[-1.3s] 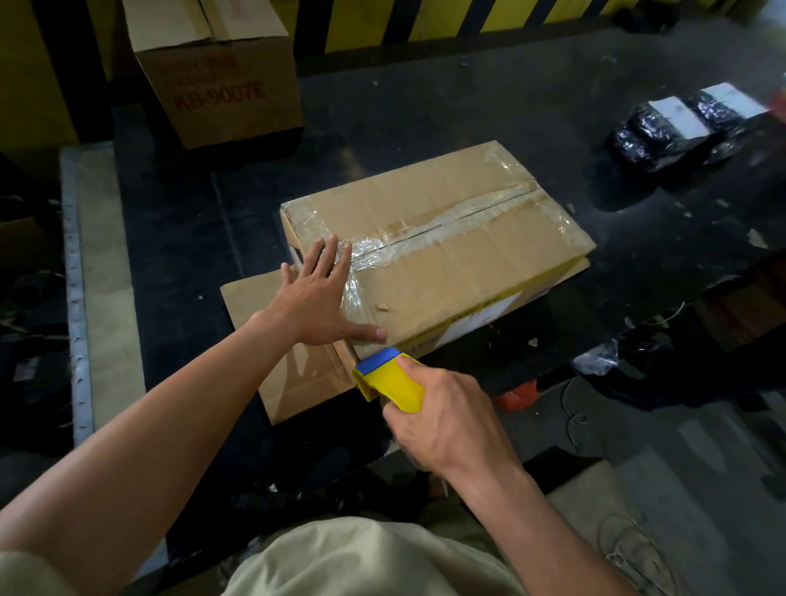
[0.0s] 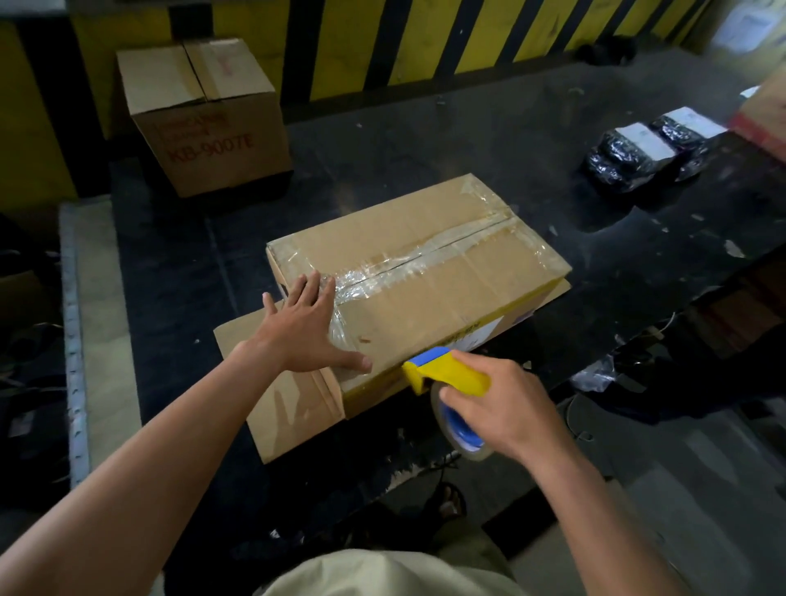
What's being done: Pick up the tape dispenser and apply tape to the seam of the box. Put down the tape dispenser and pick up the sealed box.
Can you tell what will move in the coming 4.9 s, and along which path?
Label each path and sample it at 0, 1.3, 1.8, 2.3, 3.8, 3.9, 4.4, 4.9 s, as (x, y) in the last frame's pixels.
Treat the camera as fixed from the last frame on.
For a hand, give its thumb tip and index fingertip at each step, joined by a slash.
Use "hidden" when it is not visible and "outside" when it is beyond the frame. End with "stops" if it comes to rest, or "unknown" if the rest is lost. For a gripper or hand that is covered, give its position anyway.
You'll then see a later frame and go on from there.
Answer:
yellow and blue tape dispenser: (451, 396) (600, 265) stops
long cardboard box with yellow stripe: (411, 285) (411, 285) (411, 285) (414, 271) (370, 180) (369, 174) (366, 190) (366, 208)
left hand: (373, 355)/(332, 275) (540, 264)/(516, 233) (538, 265)/(513, 230) (406, 266)/(386, 252) (192, 179)/(160, 205) (216, 216)/(188, 200) (277, 247)/(167, 205) (283, 256)/(180, 202)
right hand: (444, 389)/(446, 359) (590, 278)/(584, 255) (585, 276)/(582, 255) (485, 219)/(496, 201) (483, 111)/(472, 103) (482, 130)/(478, 113) (465, 170)/(465, 132) (455, 180)/(469, 124)

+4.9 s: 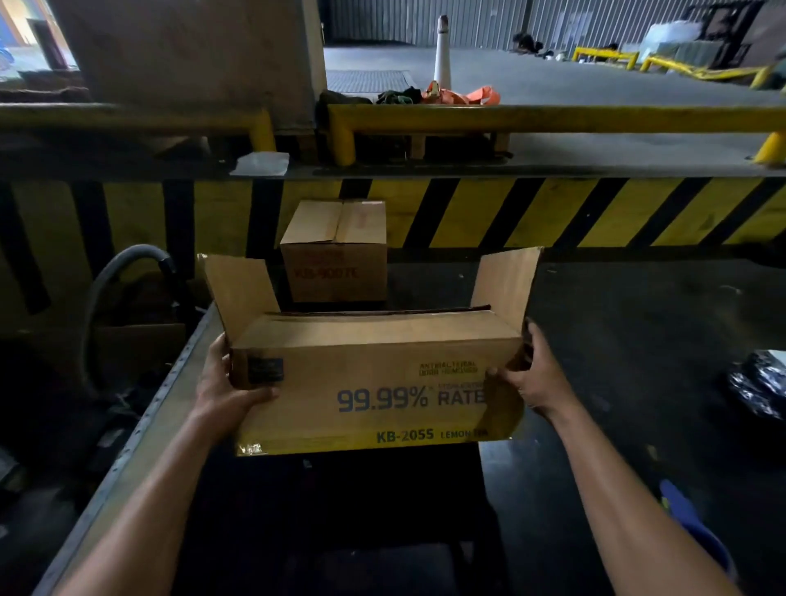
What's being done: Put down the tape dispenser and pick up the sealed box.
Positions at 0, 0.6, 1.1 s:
left hand: (288, 392)/(238, 326) (292, 418)/(240, 383) (294, 420)/(233, 378)
right hand: (485, 368)/(520, 316) (486, 415)/(506, 386) (490, 400)/(541, 359)

